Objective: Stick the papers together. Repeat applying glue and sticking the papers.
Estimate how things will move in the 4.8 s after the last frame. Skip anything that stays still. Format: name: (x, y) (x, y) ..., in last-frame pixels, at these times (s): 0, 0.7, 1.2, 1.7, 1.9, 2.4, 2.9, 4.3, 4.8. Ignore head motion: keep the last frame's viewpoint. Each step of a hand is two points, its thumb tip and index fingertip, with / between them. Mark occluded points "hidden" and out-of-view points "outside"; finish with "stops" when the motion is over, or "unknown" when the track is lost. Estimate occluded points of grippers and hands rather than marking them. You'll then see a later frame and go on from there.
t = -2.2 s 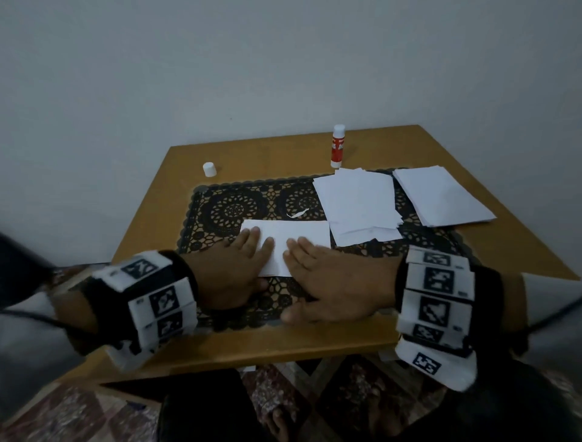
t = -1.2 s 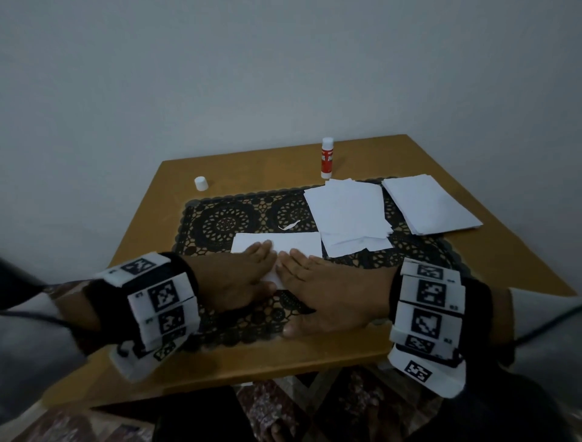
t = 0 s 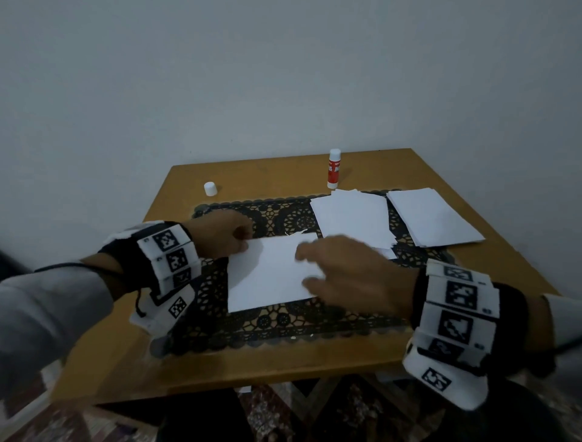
white glued paper sheets: (273, 271) (196, 244) stops
white paper sheet: (353, 219) (353, 219) (353, 219) (353, 219) (353, 219) (353, 219) (353, 219) (333, 205) (269, 283)
left hand: (247, 242)/(247, 242) (170, 222)/(173, 220) (202, 236)/(208, 219) (228, 260)/(227, 238) (249, 235)/(234, 242) (338, 207)/(336, 194) (333, 186)/(332, 177) (303, 174)/(302, 180) (249, 243)/(249, 245)
right hand: (302, 279)/(293, 255) (237, 232)/(239, 241) (280, 224)/(279, 234) (395, 192)/(404, 204) (397, 194)/(403, 205) (419, 196)/(426, 206) (382, 202)/(391, 208) (387, 203)/(393, 214) (388, 205)/(393, 215)

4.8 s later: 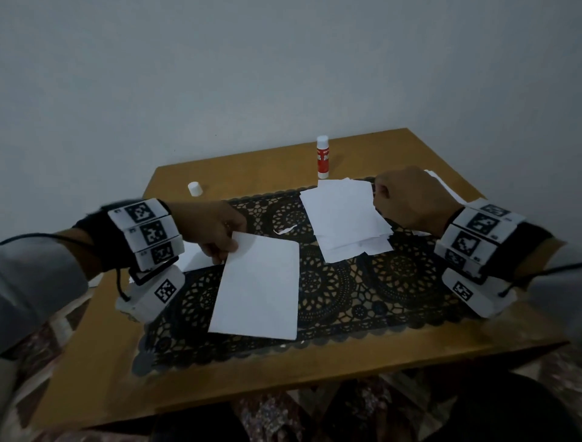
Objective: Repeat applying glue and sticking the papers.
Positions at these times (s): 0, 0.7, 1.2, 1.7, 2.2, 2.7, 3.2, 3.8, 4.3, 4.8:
red and white glue stick: (323, 158) (323, 158) (321, 157) (307, 146) (223, 244) (210, 252) (292, 231) (297, 232) (313, 283) (335, 247)
white paper sheet: (259, 285) (256, 292) (273, 290) (268, 290) stops
left hand: (233, 245)/(233, 247) (281, 233)/(304, 237) (274, 326)/(302, 276) (264, 358)/(290, 297) (268, 372)/(291, 300) (265, 377)/(288, 300) (276, 353)/(294, 291) (266, 316)/(297, 273) (273, 309)/(296, 277) (278, 285)/(274, 248)
right hand: (381, 193)/(387, 203) (373, 202)/(385, 207) (316, 169)/(327, 165) (298, 158)/(311, 161) (216, 260)/(227, 249) (206, 262)/(217, 250) (282, 242)/(295, 233) (284, 240)/(296, 232) (296, 294)/(313, 284) (312, 239)/(335, 246)

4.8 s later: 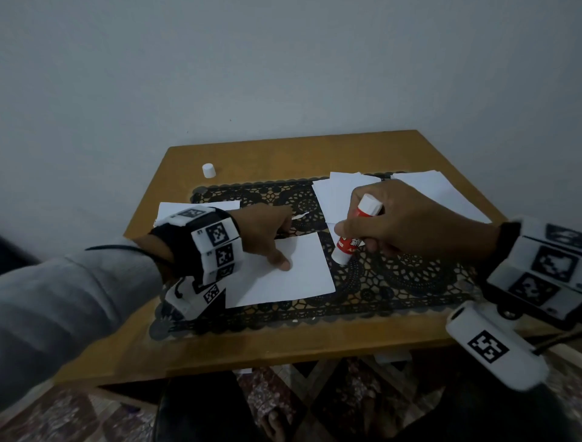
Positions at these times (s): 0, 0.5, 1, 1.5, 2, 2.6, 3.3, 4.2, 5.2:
red and white glue stick: (356, 230) (352, 230) (311, 212) (290, 221) (303, 273) (343, 225) (314, 222) (315, 228) (335, 141)
white paper sheet: (279, 270) (275, 270) (275, 273) (274, 273) (274, 273) (271, 281) (275, 273) stops
left hand: (291, 266)/(288, 232) (288, 246)/(293, 221) (272, 274)/(262, 232) (273, 272)/(283, 232) (277, 274)/(281, 240) (266, 255)/(257, 234) (275, 274)/(285, 236) (280, 277)/(301, 244) (281, 278)/(301, 246)
right hand: (334, 221)/(354, 230) (332, 226)/(345, 227) (299, 217)/(306, 212) (277, 217)/(290, 217) (285, 275)/(301, 275) (326, 220)/(338, 217) (303, 225)/(320, 203) (307, 231)/(307, 214) (331, 155)/(337, 145)

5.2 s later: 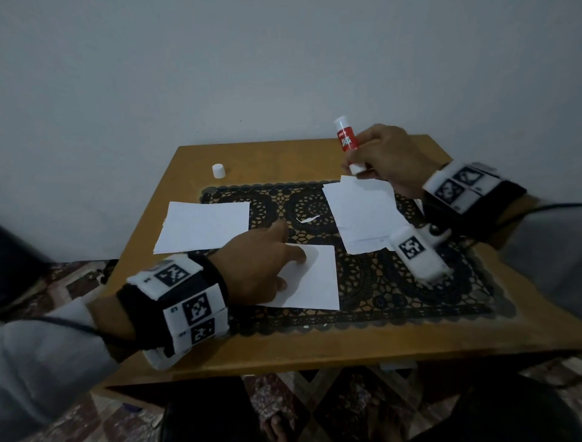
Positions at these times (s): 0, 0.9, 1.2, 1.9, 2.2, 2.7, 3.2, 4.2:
red and white glue stick: (349, 145) (327, 156) stops
white paper sheet: (453, 205) (453, 205) (453, 205) (454, 205) (457, 189) (315, 211) (286, 262) (285, 276)
left hand: (292, 282)/(313, 250) (300, 288)/(304, 270) (305, 287)/(313, 268) (298, 294)/(308, 276) (289, 258)/(299, 253) (257, 204)/(262, 216) (243, 240)/(235, 258) (246, 263)/(226, 275)
right hand: (344, 158)/(351, 148) (399, 163)/(401, 155) (463, 235)/(451, 213) (460, 228)/(481, 229) (473, 188)/(491, 194) (360, 198)/(370, 209) (331, 254)/(339, 261) (326, 262)/(338, 270)

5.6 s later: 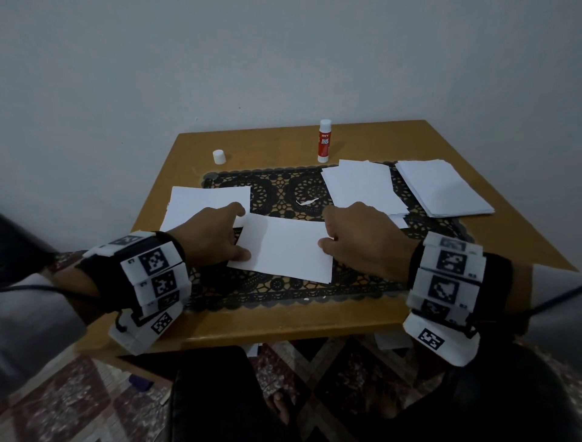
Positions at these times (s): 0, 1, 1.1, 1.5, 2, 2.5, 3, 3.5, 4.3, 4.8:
white paper sheet: (284, 247) (288, 252) (283, 249) (283, 249) (283, 249) (283, 249) (283, 249) (283, 251) (198, 180) (206, 208)
left hand: (251, 254)/(245, 212) (268, 266)/(286, 228) (268, 266)/(286, 228) (243, 237)/(269, 216) (294, 304)/(296, 255) (298, 288)/(293, 240) (279, 318)/(271, 260) (268, 256)/(279, 212) (166, 165)/(156, 153) (178, 213)/(167, 192)
right hand: (318, 236)/(333, 233) (307, 290)/(312, 232) (302, 324)/(299, 254) (262, 321)/(258, 256) (300, 288)/(298, 231) (301, 286)/(298, 230) (300, 281)/(297, 233) (296, 271)/(309, 230) (242, 182)/(245, 183) (249, 196)/(251, 200)

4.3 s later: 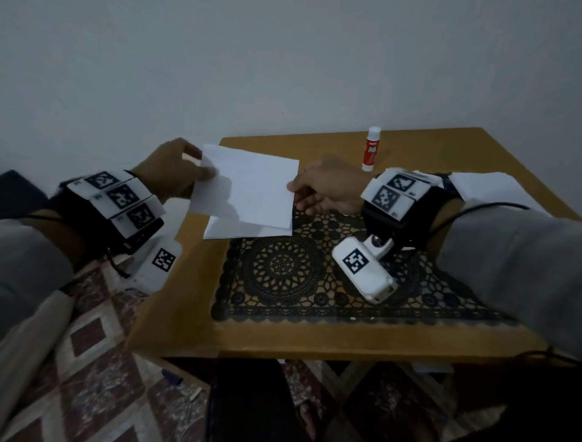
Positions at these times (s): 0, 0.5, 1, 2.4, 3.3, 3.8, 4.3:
red and white glue stick: (371, 149) (371, 149) (371, 149) (371, 149) (371, 148) (349, 178) (294, 214)
white paper sheet: (246, 187) (249, 214) stops
white paper sheet: (419, 204) (419, 204) (419, 204) (377, 252) (344, 255) (339, 258) (339, 258)
left hand: (215, 171)/(205, 158) (222, 218)/(212, 196) (280, 197)/(277, 183) (320, 252)/(333, 259) (295, 269)/(334, 264) (320, 300)/(324, 270) (317, 296)/(334, 257)
right hand: (288, 191)/(291, 192) (292, 204)/(294, 208) (374, 184)/(377, 190) (464, 188)/(471, 194) (365, 157)/(373, 156) (343, 175)/(353, 171) (285, 226)/(294, 212)

